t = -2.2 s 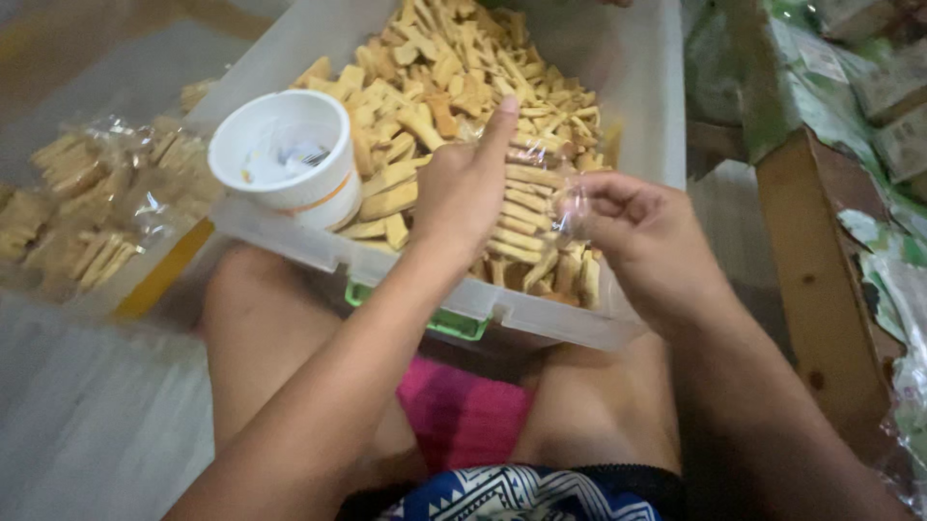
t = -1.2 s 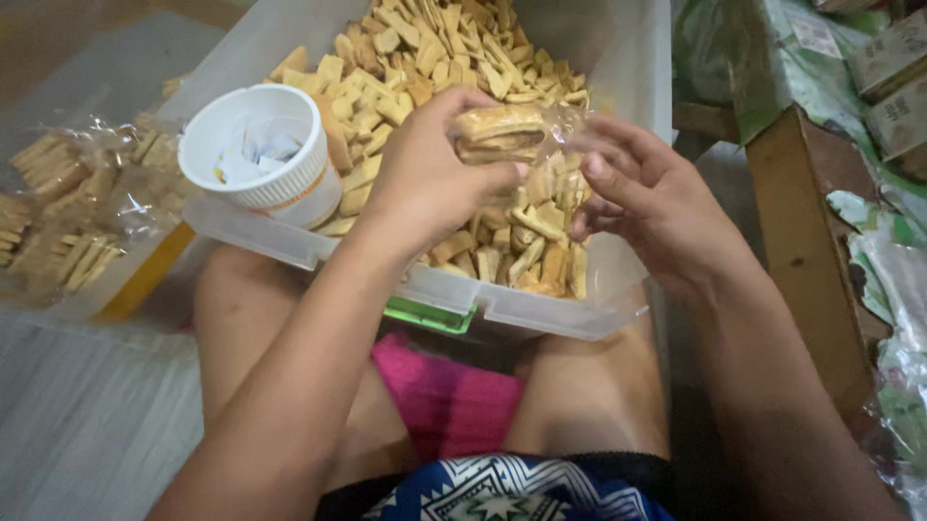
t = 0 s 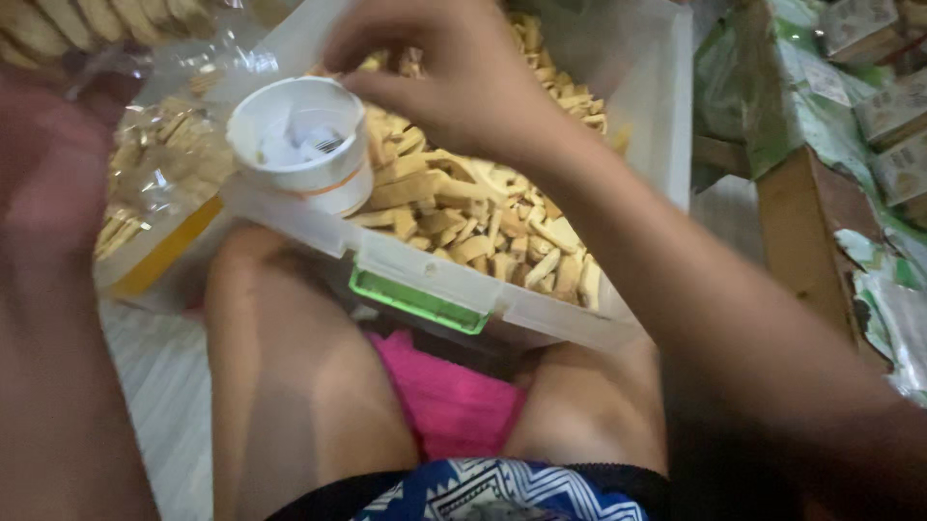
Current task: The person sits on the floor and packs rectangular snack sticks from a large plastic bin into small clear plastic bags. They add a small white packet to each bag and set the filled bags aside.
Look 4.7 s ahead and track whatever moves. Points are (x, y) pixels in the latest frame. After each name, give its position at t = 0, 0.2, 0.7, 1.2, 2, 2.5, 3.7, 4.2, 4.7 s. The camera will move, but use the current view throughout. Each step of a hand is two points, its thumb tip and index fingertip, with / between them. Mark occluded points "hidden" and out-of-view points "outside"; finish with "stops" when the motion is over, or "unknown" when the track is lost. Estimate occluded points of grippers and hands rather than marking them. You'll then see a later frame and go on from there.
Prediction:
clear bag filled with snack sticks: (101, 29) (131, 59) (425, 122) (559, 197) (551, 207) (544, 214) (84, 141) hidden hidden
small white packet: hidden hidden hidden (713, 143) (587, 201) (566, 215) hidden hidden hidden
left hand: (24, 23)/outside (1, 23)/outside (394, 75)/(379, 41) (559, 156)/(530, 141) (565, 166)/(538, 156) (559, 171)/(538, 156) (119, 168)/(130, 166) (180, 55)/(176, 35) (563, 235)/(536, 246)
right hand: (351, 87)/(336, 62) (336, 158)/(323, 147) (519, 24)/(513, 15) (730, 154)/(716, 153) (631, 196)/(623, 196) (606, 222)/(594, 208) (610, 207)/(610, 200) (526, 96)/(515, 69) (536, 131)/(526, 102)

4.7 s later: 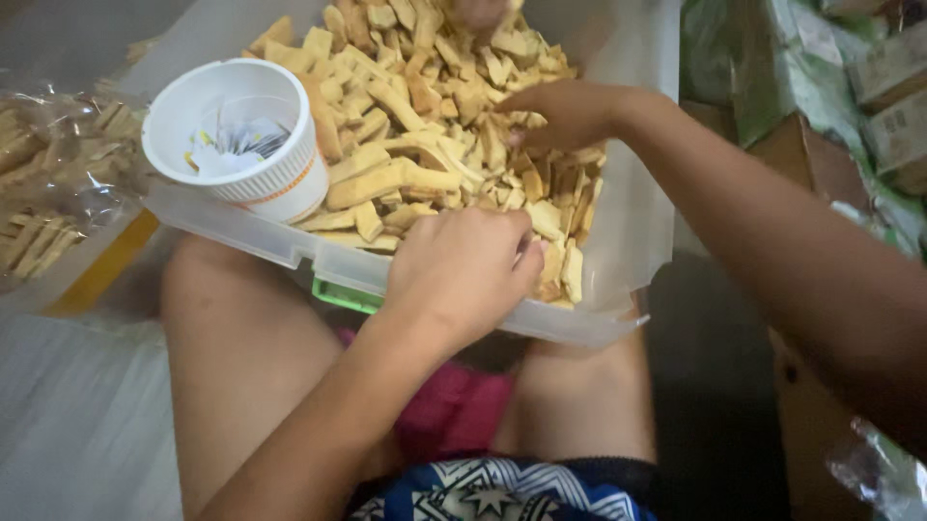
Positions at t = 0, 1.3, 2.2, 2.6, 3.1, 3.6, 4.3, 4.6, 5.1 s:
small clear plastic bag: hidden (487, 180) (524, 166) (506, 181) (505, 161) (502, 191) (501, 181) (514, 197) (515, 161)
left hand: (535, 248)/(508, 259) (475, 130)/(484, 149) (550, 208)/(541, 96) (493, 110)/(505, 133) (483, 136)/(490, 147) (489, 126)/(480, 161) (492, 174)/(495, 133) (529, 169)/(513, 162) (545, 151)/(529, 97)
right hand: (504, 133)/(491, 102) (519, 142)/(517, 143) (590, 135)/(567, 120) (547, 152)/(533, 183) (537, 165)/(553, 138) (540, 183)/(535, 180) (519, 209)/(527, 168) (538, 244)/(541, 232) (541, 204)/(540, 185)

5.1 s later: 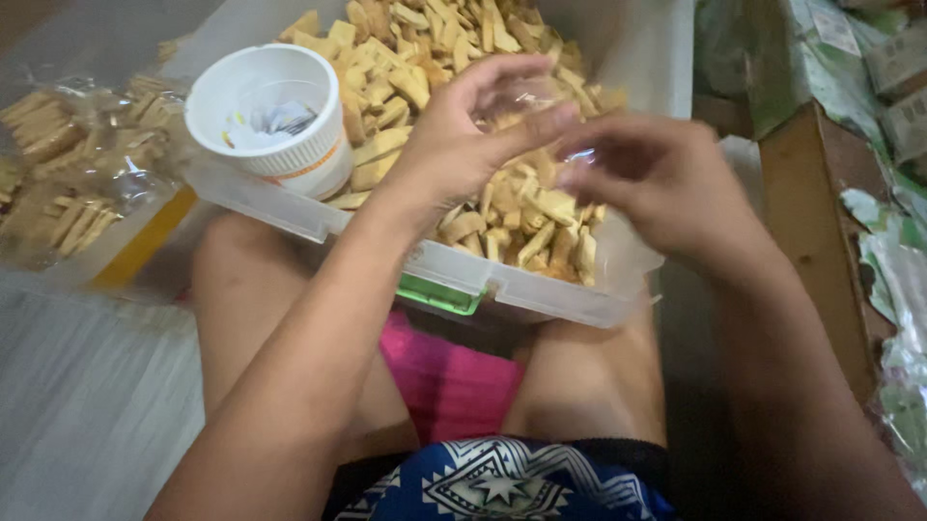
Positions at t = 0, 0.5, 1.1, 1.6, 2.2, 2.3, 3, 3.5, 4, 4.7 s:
small clear plastic bag: (536, 130) (534, 125) (499, 86) (506, 72) (538, 121) (539, 116) (554, 126) (561, 124) (509, 82) (498, 68)
rectangular snack stick: hidden hidden hidden (608, 87) (553, 144) (539, 154) (530, 159) (539, 155) (498, 127) (487, 112)
left hand: (567, 117)/(551, 65) (498, 106)/(496, 111) (463, 80)/(468, 108) (443, 71)/(462, 94) (514, 118)/(527, 134) (510, 119)/(524, 129) (533, 144)/(534, 139) (518, 133)/(524, 122) (481, 99)/(482, 99) (471, 88)/(475, 86)
right hand: (562, 175)/(561, 156) (572, 174)/(555, 161) (560, 164)/(569, 165) (629, 110)/(625, 103) (585, 159)/(581, 128) (567, 174)/(561, 142) (562, 192)/(563, 154) (567, 177)/(569, 146) (607, 153)/(610, 132) (592, 214)/(567, 188)

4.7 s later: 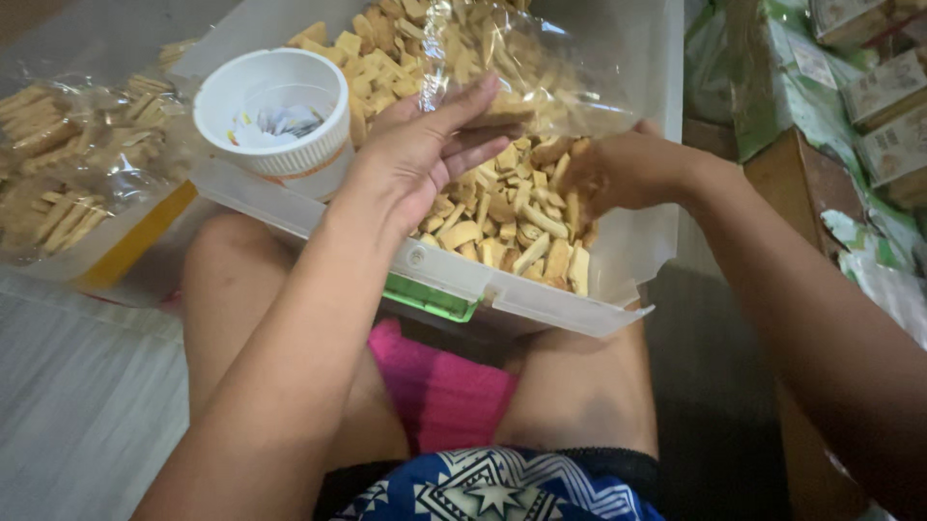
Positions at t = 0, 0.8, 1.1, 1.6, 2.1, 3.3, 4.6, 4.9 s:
small clear plastic bag: (510, 69) (509, 60) (513, 60) (545, 105) (549, 100) (523, 71) (557, 104) (557, 96)
rectangular snack stick: (497, 113) (497, 94) (499, 92) (537, 155) (547, 154) (526, 126) (544, 159) (541, 150)
rectangular snack stick: hidden (577, 144) (666, 86) (570, 117) (566, 138) (535, 107) (559, 138) (553, 134)
rectangular snack stick: hidden hidden hidden hidden hidden (567, 176) (589, 107) (571, 116)
left hand: (483, 88)/(485, 87) (474, 75)/(481, 80) (476, 73)/(488, 77) (529, 123)/(535, 132) (528, 121)/(535, 124) (506, 93)/(512, 95) (533, 123)/(546, 127) (528, 110)/(540, 113)
right hand: (593, 220)/(569, 193) (610, 136)/(612, 112) (697, 98)/(690, 73) (595, 151)/(606, 112) (603, 161)/(605, 132) (560, 196)/(552, 170) (623, 133)/(627, 97) (602, 153)/(605, 118)

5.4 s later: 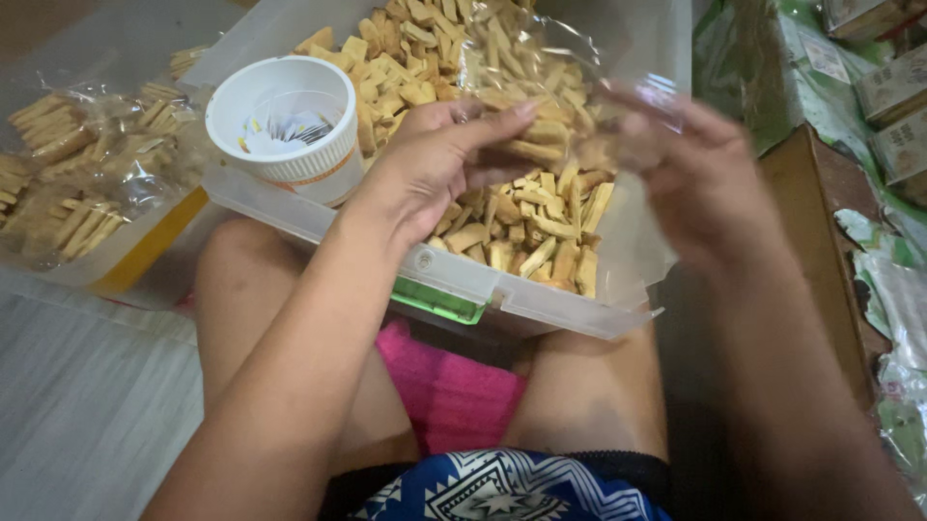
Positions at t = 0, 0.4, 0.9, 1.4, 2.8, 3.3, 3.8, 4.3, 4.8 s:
small clear plastic bag: (539, 90) (533, 88) (538, 81) (502, 69) (548, 117) (550, 114) (565, 129) (549, 152) (543, 146)
rectangular snack stick: (529, 149) (520, 145) (519, 136) (498, 111) (527, 162) (533, 164) (544, 188) (517, 209) (516, 207)
rectangular snack stick: (536, 132) (524, 126) (526, 117) (504, 93) (536, 146) (541, 149) (552, 169) (522, 193) (519, 190)
rectangular snack stick: (530, 107) (522, 106) (521, 97) (499, 79) (531, 123) (538, 130) (556, 152) (529, 177) (524, 174)
rectangular snack stick: hidden hidden hidden (588, 153) (606, 109) (576, 112) (581, 86) (565, 108) (553, 100)
left hand: (522, 115)/(526, 115) (508, 109)/(517, 109) (503, 100)/(510, 101) (479, 76)/(492, 86) (531, 126)/(527, 115) (538, 130)/(537, 118) (551, 126)/(562, 126) (548, 102)/(562, 113) (544, 92)/(557, 111)
right hand: (632, 126)/(624, 117) (598, 231)/(592, 216) (591, 228)/(585, 194) (597, 161)/(599, 142) (634, 151)/(662, 119) (609, 145)/(627, 113) (625, 127)/(644, 104) (599, 146)/(625, 117) (585, 142)/(615, 112)

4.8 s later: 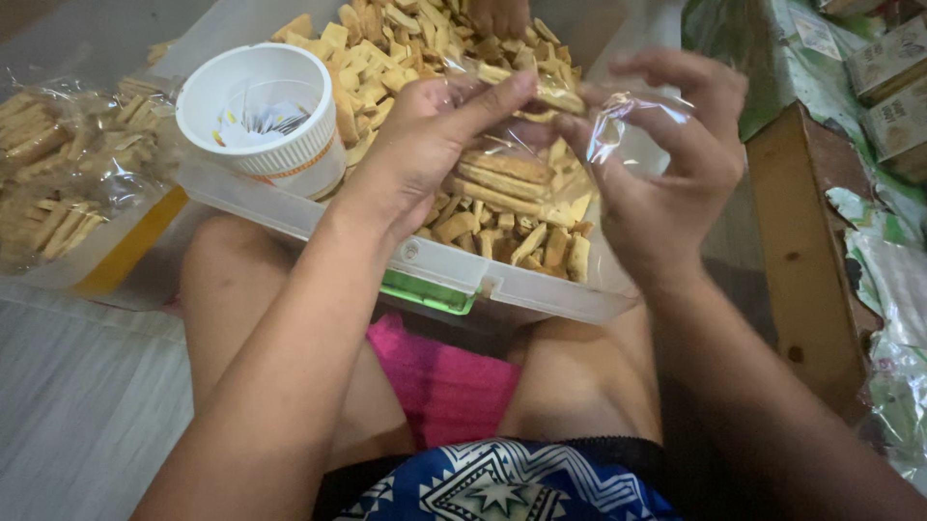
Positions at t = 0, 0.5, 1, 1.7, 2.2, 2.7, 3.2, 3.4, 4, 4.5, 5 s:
small clear plastic bag: (524, 137) (490, 99) (487, 106) (490, 98) (501, 109) (501, 122) (507, 129) (521, 134) (522, 127) (519, 129) (520, 116)
rectangular snack stick: (500, 200) (471, 158) (471, 162) (470, 160) (480, 171) (481, 178) (482, 185) (494, 192) (499, 189) (495, 189) (495, 175)
rectangular snack stick: (503, 182) (468, 144) (470, 147) (467, 143) (478, 155) (480, 162) (481, 169) (496, 176) (499, 170) (496, 172) (492, 158)
rectangular snack stick: (507, 166) (468, 129) (468, 133) (463, 126) (478, 139) (480, 145) (482, 150) (499, 160) (500, 153) (499, 155) (492, 142)
rectangular snack stick: (533, 90) (466, 52) (471, 56) (465, 49) (486, 61) (490, 71) (501, 78) (517, 80) (516, 71) (513, 76) (503, 62)
rectangular snack stick: hidden hidden (587, 128) (675, 49) (606, 100) (651, 117) (570, 122) (546, 106) (531, 93) (526, 99) (522, 85)
left hand: (522, 82)/(539, 101) (460, 47)/(471, 69) (451, 44)/(471, 67) (445, 32)/(471, 64) (472, 51)/(486, 80) (474, 55)/(494, 77) (486, 63)/(496, 79) (503, 74)/(516, 92) (512, 90)/(524, 83) (515, 94)/(529, 102) (500, 78)/(515, 90)
right hand: (567, 131)/(595, 100) (578, 184)/(565, 166) (608, 128)/(618, 102) (723, 72)/(737, 60) (646, 120)/(657, 108) (708, 126)/(717, 108) (612, 149)/(627, 128) (583, 142)/(604, 118) (577, 122)/(600, 100) (567, 137)/(589, 106) (617, 196)/(620, 173)

